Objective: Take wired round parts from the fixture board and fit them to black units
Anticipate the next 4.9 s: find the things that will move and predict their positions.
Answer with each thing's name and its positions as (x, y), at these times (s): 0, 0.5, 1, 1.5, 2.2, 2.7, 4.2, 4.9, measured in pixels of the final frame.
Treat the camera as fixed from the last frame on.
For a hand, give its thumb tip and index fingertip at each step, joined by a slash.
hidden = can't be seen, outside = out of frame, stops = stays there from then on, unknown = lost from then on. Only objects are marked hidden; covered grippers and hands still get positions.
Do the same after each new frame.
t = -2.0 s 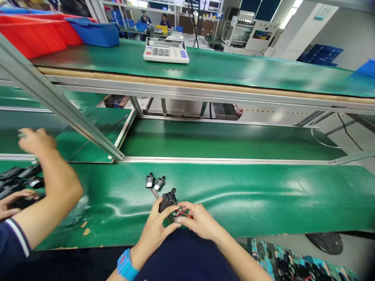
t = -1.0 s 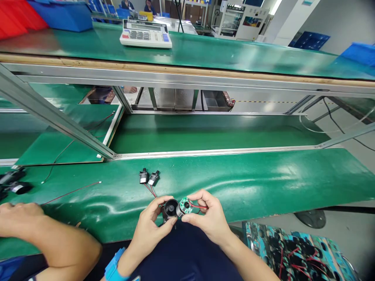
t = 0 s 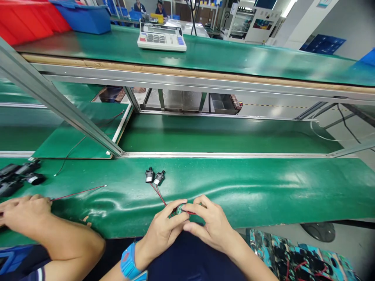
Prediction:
black pump housing: (178, 212) (185, 199) (188, 192) (185, 179) hidden hidden hidden hidden
black wired pump unit: (149, 176) (149, 176) (149, 176) (160, 175) (170, 174) (182, 173) hidden hidden
black wired pump unit: (159, 178) (159, 178) (159, 178) (169, 176) hidden hidden hidden hidden
left hand: (182, 223)/(189, 217) (184, 201)/(188, 200) (173, 185)/(173, 176) (166, 179)/(164, 174) (167, 183)/(168, 174) (178, 181)/(175, 174) outside outside
right hand: (185, 226)/(183, 208) (183, 210)/(183, 194) (194, 196)/(195, 189) (184, 182)/(191, 181) (169, 182)/(172, 168) (177, 178)/(186, 170) (367, 279)/(347, 274) (348, 267)/(345, 274)

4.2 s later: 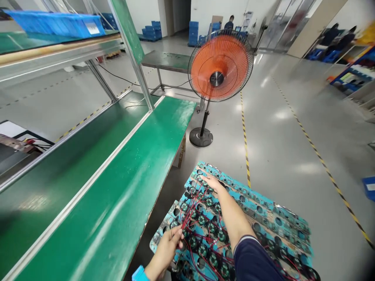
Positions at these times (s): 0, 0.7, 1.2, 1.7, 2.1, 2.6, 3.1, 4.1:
left hand: (185, 229)/(188, 232) (190, 217)/(191, 219) (191, 216)/(192, 216) (193, 220)/(193, 217) (198, 223)/(198, 220) (189, 234)/(189, 232) (185, 230)/(186, 230) (204, 192)/(204, 188)
right hand: (200, 176)/(201, 179) (197, 177)/(202, 179) (202, 177)/(203, 178) (215, 169)/(215, 170) (203, 208)/(197, 206) (209, 192)/(206, 191) (215, 197)/(212, 197) (215, 198)/(211, 199)

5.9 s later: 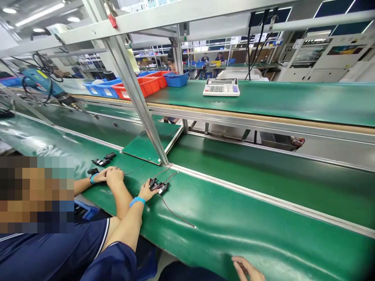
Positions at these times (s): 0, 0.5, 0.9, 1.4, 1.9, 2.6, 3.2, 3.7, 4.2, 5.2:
bunch of three black wired pump units: (158, 186) (197, 198) (231, 214) (232, 211) (235, 216) (233, 211) (232, 211) (226, 206) (239, 219) outside
left hand: (157, 187)/(149, 179) (194, 203)/(189, 191) (225, 217)/(220, 205) (231, 198)/(233, 203) (220, 255)/(225, 259) (224, 212)/(228, 200) (223, 213)/(227, 207) (221, 211)/(220, 204) (247, 230)/(249, 235) outside

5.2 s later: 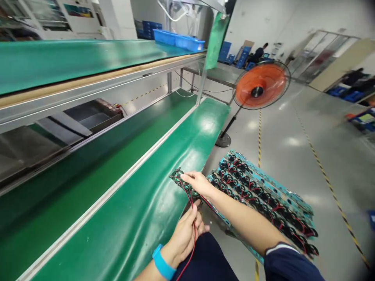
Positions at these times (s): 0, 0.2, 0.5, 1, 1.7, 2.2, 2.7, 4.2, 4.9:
bunch of three black wired pump units: (184, 183) (200, 178) (230, 172) (266, 167) (270, 174) (261, 169) (262, 171) stops
left hand: (198, 205)/(202, 202) (231, 207)/(232, 211) (241, 208)/(239, 222) unknown
right hand: (181, 176)/(178, 178) (203, 170)/(196, 173) (239, 165)/(230, 163) (276, 157)/(264, 161) (266, 169)/(262, 173) (254, 167)/(251, 170) (257, 168)/(254, 170) (261, 182)/(257, 181) (267, 187)/(265, 187)

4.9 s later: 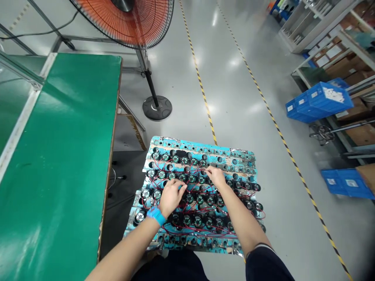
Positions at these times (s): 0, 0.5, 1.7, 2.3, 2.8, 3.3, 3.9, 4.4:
left hand: (187, 186)/(187, 186) (202, 182)/(199, 173) outside unknown
right hand: (207, 171)/(205, 172) (205, 173)/(204, 172) outside unknown

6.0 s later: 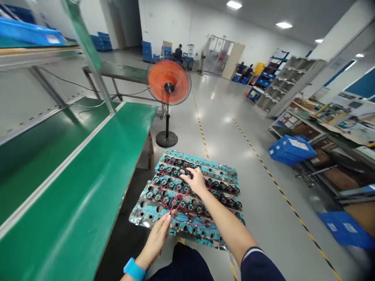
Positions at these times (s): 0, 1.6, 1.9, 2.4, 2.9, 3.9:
bunch of three black wired pump units: (187, 173) (210, 172) stops
right hand: (182, 177)/(185, 170) (209, 164)/(209, 166) (211, 164)/(213, 169) (214, 163)/(214, 168) (217, 170)/(214, 170) (216, 178)/(214, 178)

